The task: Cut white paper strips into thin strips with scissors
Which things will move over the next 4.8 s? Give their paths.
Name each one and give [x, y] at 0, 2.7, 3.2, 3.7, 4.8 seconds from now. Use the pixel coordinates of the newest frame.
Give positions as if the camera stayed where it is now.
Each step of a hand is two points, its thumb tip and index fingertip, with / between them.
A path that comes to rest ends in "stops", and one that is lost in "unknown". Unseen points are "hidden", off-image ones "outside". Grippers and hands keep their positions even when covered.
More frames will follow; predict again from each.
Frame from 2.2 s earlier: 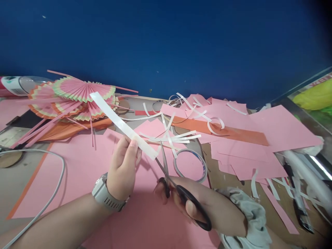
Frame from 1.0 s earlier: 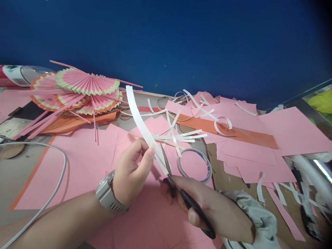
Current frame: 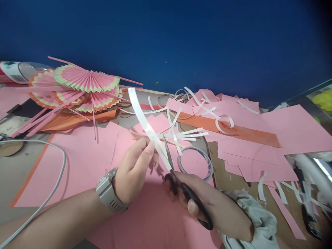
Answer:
black-handled scissors: [174, 177] [254, 150] [224, 158] [197, 165] [208, 167]
long white paper strip: [147, 129] [197, 156] [174, 150] [177, 205] [192, 143]
left hand: [153, 142]/[155, 159] [171, 160]/[162, 183] [140, 132]/[144, 151] [167, 154]/[150, 172] [186, 203]/[173, 211]
right hand: [173, 205]/[176, 198] [216, 147]/[221, 165] unknown

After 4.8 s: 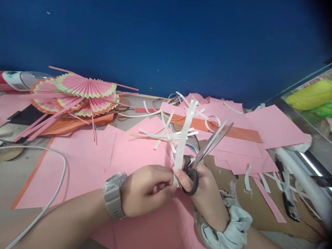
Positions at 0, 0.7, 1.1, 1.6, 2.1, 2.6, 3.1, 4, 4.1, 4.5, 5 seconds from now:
black-handled scissors: [197, 161] [195, 157] [197, 159] [196, 159] [191, 159] [194, 158] [177, 169] [171, 170] stops
long white paper strip: [183, 140] [173, 131] [176, 145] [172, 136] [160, 136] [131, 142] [115, 172] [106, 175] [109, 173] [108, 176] [109, 178]
left hand: [179, 193]/[168, 201] [169, 161]/[169, 174] [175, 166]/[170, 178] [175, 174]/[174, 183] [173, 164]/[174, 188] [171, 163]/[167, 167] [162, 154]/[161, 167] [163, 158]/[162, 167] [162, 157]/[161, 166] [165, 160]/[164, 169] [165, 158]/[166, 167]
right hand: [175, 167]/[179, 170] [175, 167]/[177, 168] [172, 171]/[177, 175] [175, 168]/[178, 166] [168, 176]/[174, 175] [170, 169]/[175, 174] [178, 181]/[169, 186] [177, 193]/[163, 190] [177, 199]/[163, 191] [175, 196]/[159, 190] [172, 192]/[159, 187]

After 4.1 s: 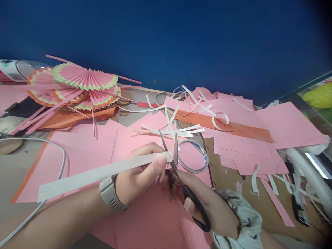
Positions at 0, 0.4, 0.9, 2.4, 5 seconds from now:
black-handled scissors: [175, 170] [175, 170] [174, 170] [195, 156] hidden
long white paper strip: [109, 171] [109, 174] [109, 176] [137, 147] [151, 121]
left hand: [166, 156]/[165, 165] [169, 158]/[168, 168] [169, 157]/[170, 166] [175, 159]/[173, 182] [162, 151]/[163, 167]
right hand: [184, 203]/[166, 191] [182, 200]/[163, 190] [178, 195]/[162, 187] [172, 170]/[180, 177] unknown

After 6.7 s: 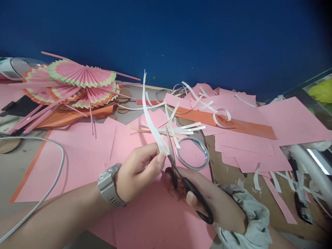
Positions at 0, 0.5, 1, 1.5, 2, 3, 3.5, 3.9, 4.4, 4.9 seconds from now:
black-handled scissors: [175, 170] [176, 171] [177, 173] [176, 173] [176, 171] [174, 170] [170, 170] [170, 168] stops
long white paper strip: [148, 119] [150, 117] [146, 116] [145, 114] [141, 110] [137, 99] [132, 106] [138, 107] [137, 106] [139, 104]
left hand: [164, 153]/[155, 169] [165, 153]/[157, 172] [167, 157]/[160, 177] [165, 156]/[163, 177] [164, 153]/[161, 173] [161, 152]/[161, 172] [149, 143]/[151, 155] [151, 142]/[153, 156] stops
right hand: [174, 191]/[176, 193] [176, 198]/[175, 195] [178, 211]/[173, 199] [178, 206]/[176, 198] [182, 199]/[178, 196] [173, 191]/[173, 194] [168, 191]/[177, 196] [167, 192]/[175, 198] [168, 183]/[176, 196] [169, 181]/[177, 194]

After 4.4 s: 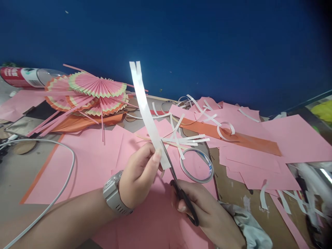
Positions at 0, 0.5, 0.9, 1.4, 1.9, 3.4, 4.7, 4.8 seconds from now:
long white paper strip: [147, 118] [149, 116] [147, 118] [145, 122] [143, 121] [114, 136] [120, 142] [115, 172]
left hand: [158, 152]/[161, 165] [158, 153]/[161, 165] [157, 151]/[161, 163] [153, 144]/[156, 157] [154, 145]/[158, 161] [154, 144]/[157, 150] [165, 157]/[167, 165] [167, 158]/[168, 164]
right hand: [173, 195]/[181, 209] [174, 193]/[182, 207] [175, 194]/[183, 209] [174, 210]/[170, 206] unknown

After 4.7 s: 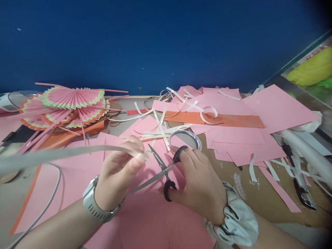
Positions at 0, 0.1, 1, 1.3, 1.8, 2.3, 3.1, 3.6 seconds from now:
black-handled scissors: [166, 171] [166, 169] [170, 156] [170, 156] [169, 153] [167, 157] [160, 159] [161, 158]
long white paper strip: [78, 151] [76, 181] [88, 144] [84, 127] [114, 118] [158, 134] stops
left hand: [139, 155]/[143, 162] [141, 155]/[145, 161] [144, 151]/[141, 160] [133, 141]/[133, 153] [123, 128]/[126, 133] [143, 143]/[131, 120] [145, 142]/[147, 139] [146, 144]/[145, 150]
right hand: [168, 179]/[172, 158] [167, 176]/[174, 155] [169, 170]/[179, 152] [168, 169]/[178, 151] [169, 165]/[179, 150] [167, 169]/[177, 153] [165, 169]/[172, 156] [166, 169]/[172, 155]

